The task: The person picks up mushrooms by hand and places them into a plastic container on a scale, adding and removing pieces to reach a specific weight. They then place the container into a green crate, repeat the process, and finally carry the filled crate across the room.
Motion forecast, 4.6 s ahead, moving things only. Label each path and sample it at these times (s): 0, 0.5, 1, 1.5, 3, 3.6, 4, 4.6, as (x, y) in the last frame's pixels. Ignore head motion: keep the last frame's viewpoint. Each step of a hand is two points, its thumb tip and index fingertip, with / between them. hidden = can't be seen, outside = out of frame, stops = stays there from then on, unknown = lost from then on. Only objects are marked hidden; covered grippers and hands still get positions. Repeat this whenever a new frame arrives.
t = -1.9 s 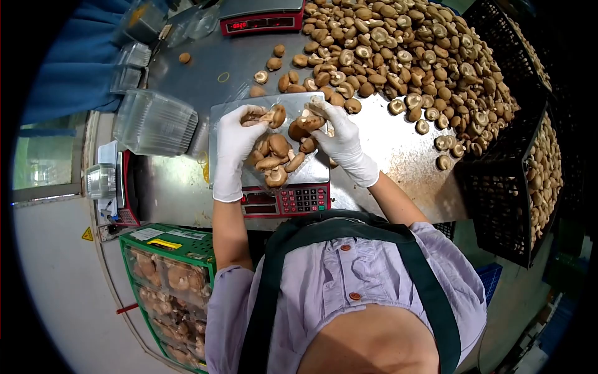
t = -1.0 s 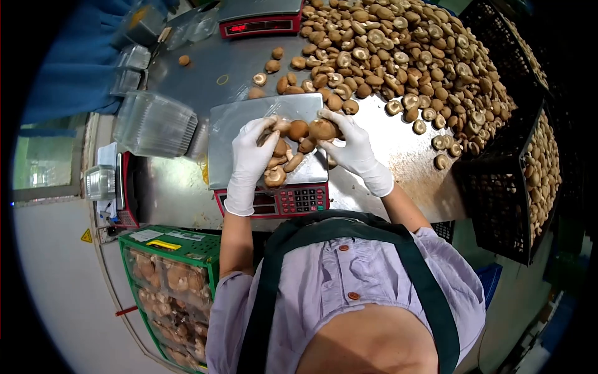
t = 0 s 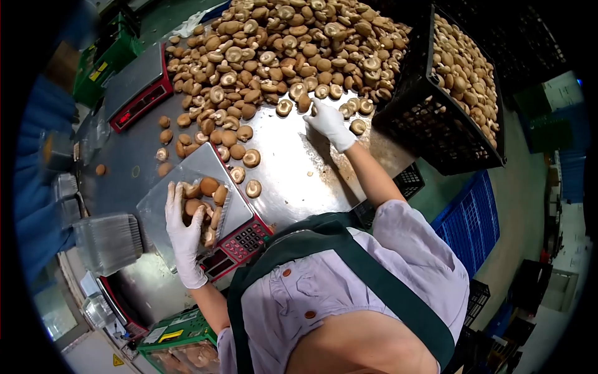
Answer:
clear plastic clamshell container: (201, 208) (198, 214) (198, 214) (198, 214) (198, 214) (198, 224) (200, 332) outside
brown shiitake mushroom: (304, 103) (275, 124) (201, 192) (206, 192) (206, 192) hidden hidden hidden
left hand: (201, 210)/(180, 184) (155, 246)/(149, 241) (154, 243)/(151, 235) (134, 231)/(137, 221) (162, 301)/(160, 295) (203, 262)/(202, 256) (206, 352)/(186, 353) outside
right hand: (305, 118)/(313, 102) (287, 124)/(269, 119) (208, 203)/(185, 183) (239, 159)/(231, 144) (239, 147)/(240, 150) (207, 190)/(207, 182) (250, 239)/(245, 240) (243, 247)/(241, 249)

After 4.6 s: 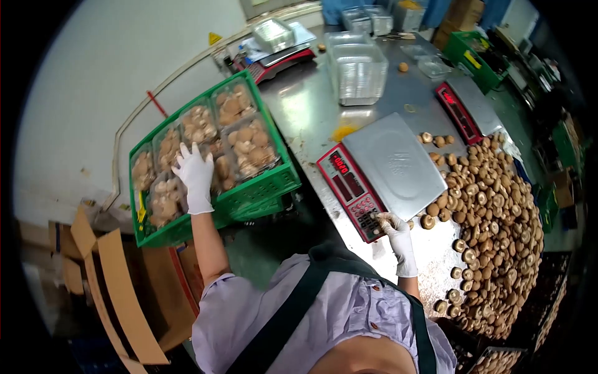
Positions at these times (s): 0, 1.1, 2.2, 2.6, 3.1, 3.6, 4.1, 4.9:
clear plastic clamshell container: hidden (359, 32) (375, 141) stops
left hand: (211, 155)/(194, 144) (379, 64)/(378, 59) (474, 219)/(484, 207) (520, 240)/(534, 223) (529, 258)/(538, 249) (506, 263)/(522, 254) (458, 255)/(472, 237) (444, 254)/(460, 244)
right hand: (380, 219)/(375, 216) (421, 246)/(419, 242) (502, 271)/(505, 274) (544, 263)/(544, 272) (528, 264)/(530, 270) (504, 267)/(509, 273) (472, 262)/(482, 260) (459, 285)/(470, 282)

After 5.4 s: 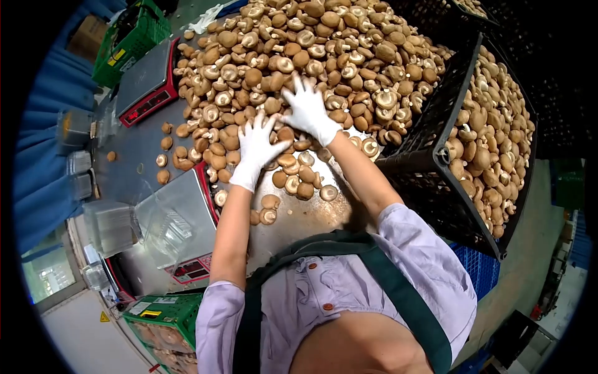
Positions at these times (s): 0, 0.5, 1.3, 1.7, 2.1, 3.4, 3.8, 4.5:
handful of shiitake mushrooms: hidden hidden hidden hidden hidden (296, 204) (289, 197) (270, 194)
left hand: (288, 144)/(274, 115) (257, 200)/(240, 183) (281, 215)/(275, 193) (288, 241)/(279, 218) (283, 232)/(262, 207) (287, 246)/(257, 217) (292, 220)/(264, 181) (279, 211)/(255, 179)
right hand: (282, 117)/(286, 89) (309, 184)/(310, 172) (293, 201)/(291, 180) (319, 220)/(315, 201) (323, 209)/(328, 178) (334, 221)/(340, 183) (308, 207)/(308, 166) (282, 220)/(277, 171)

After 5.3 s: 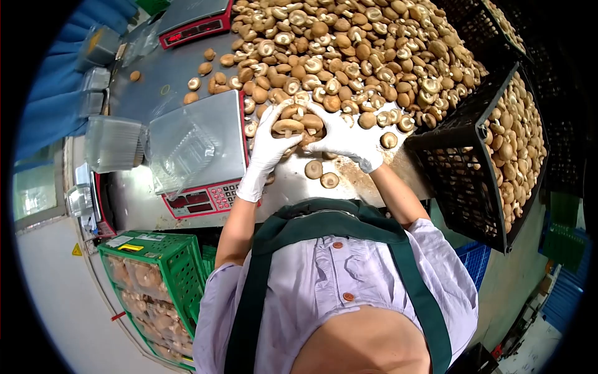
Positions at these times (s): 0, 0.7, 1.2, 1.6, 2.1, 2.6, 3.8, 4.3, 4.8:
clear plastic clamshell container: (185, 154) (185, 154) (183, 159) (196, 150) (200, 147) (200, 147) (200, 147) (195, 149) (191, 152)
handful of shiitake mushrooms: (297, 123) (177, 157) (174, 165) (199, 150) (199, 150) (199, 150) (199, 150) (199, 150) (191, 152)
brown shiitake mushroom: hidden hidden hidden (292, 177) (310, 167) (326, 156) (276, 110) (203, 144) hidden
left hand: (301, 138)/(289, 104) (188, 173)/(173, 147) (161, 175)/(156, 169) (167, 164)/(163, 152) (139, 177)/(145, 168) (160, 169)/(162, 162) (149, 191)/(143, 181) (161, 167)/(156, 154) (180, 160)/(175, 151)
right hand: (307, 147)/(304, 105) (194, 157)/(175, 130) (174, 147)/(167, 124) (228, 128)/(225, 109) (314, 175)/(312, 159) (331, 161)/(337, 146) (298, 84)/(285, 89) (233, 128)/(231, 114) (186, 171)/(170, 136)

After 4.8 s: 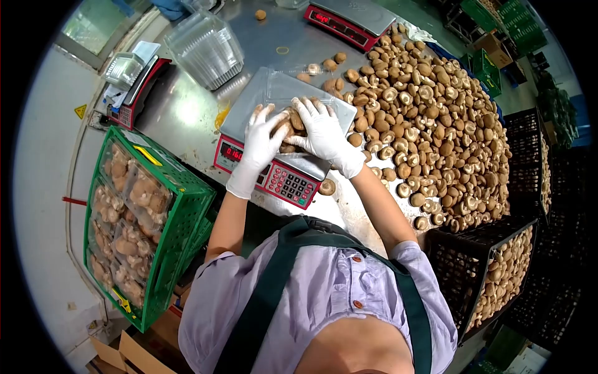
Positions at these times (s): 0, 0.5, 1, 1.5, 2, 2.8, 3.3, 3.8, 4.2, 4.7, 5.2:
clear plastic clamshell container: (294, 126) (301, 126) (301, 127) (303, 128) (299, 182) (238, 217) (283, 144) (314, 133) (315, 133) (314, 138) (311, 133)
handful of shiitake mushrooms: (294, 126) (302, 129) (302, 129) (303, 130) (298, 188) (225, 230) (277, 153) (321, 138) (325, 140) (325, 140) (313, 130)
left hand: (284, 125)/(281, 112) (244, 73)/(248, 74) (236, 77)/(255, 74) (264, 149)/(264, 146) (274, 179)/(264, 159) (195, 210)/(195, 187) (257, 164)/(235, 134) (310, 170)/(320, 118) (317, 155)/(323, 120) (327, 118)/(347, 91) (317, 106)/(319, 93)
right hand: (285, 138)/(295, 99) (357, 121)/(363, 107) (370, 137)/(370, 126) (340, 151)/(339, 151) (343, 179)/(342, 175) (273, 208)/(269, 205) (319, 177)/(319, 174) (341, 155)/(347, 147) (338, 148)/(346, 146) (341, 150)/(351, 153) (327, 151)/(333, 146)

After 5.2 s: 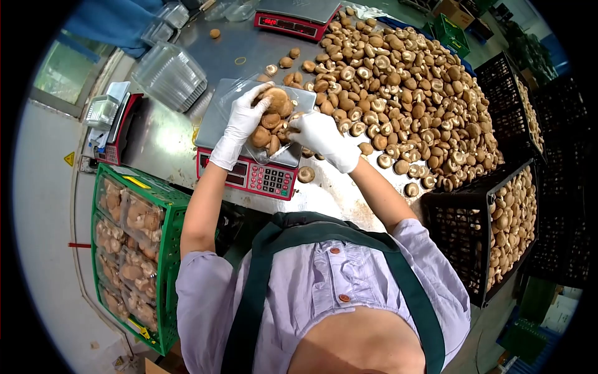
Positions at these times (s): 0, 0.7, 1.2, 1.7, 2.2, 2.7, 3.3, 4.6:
clear plastic clamshell container: (276, 126) (276, 126) (276, 126) (276, 126) (276, 126) (276, 126) (276, 126) (248, 151)
handful of shiitake mushrooms: (275, 122) (276, 121) (284, 123) (274, 124) (274, 124) (274, 124) (274, 124) (255, 154)
brown shiitake mushroom: (297, 123) (301, 118) (334, 124) (385, 235) hidden hidden hidden hidden
brown shiitake mushroom: hidden hidden hidden (335, 137) (335, 137) (337, 138) (292, 124) hidden
left hand: (271, 98)/(271, 86) (268, 92)/(270, 86) (284, 108)/(287, 95) (184, 113)/(188, 109) (200, 103)/(202, 101) (206, 108)/(205, 105) (214, 102)/(211, 100) (228, 192)/(225, 187)
right hand: (290, 136)/(295, 130) (310, 113)/(307, 116) (343, 116)/(329, 113) (389, 243)/(389, 240) (383, 196)/(386, 191) (327, 162)/(330, 141) (296, 128)/(292, 109) (299, 147)/(298, 141)

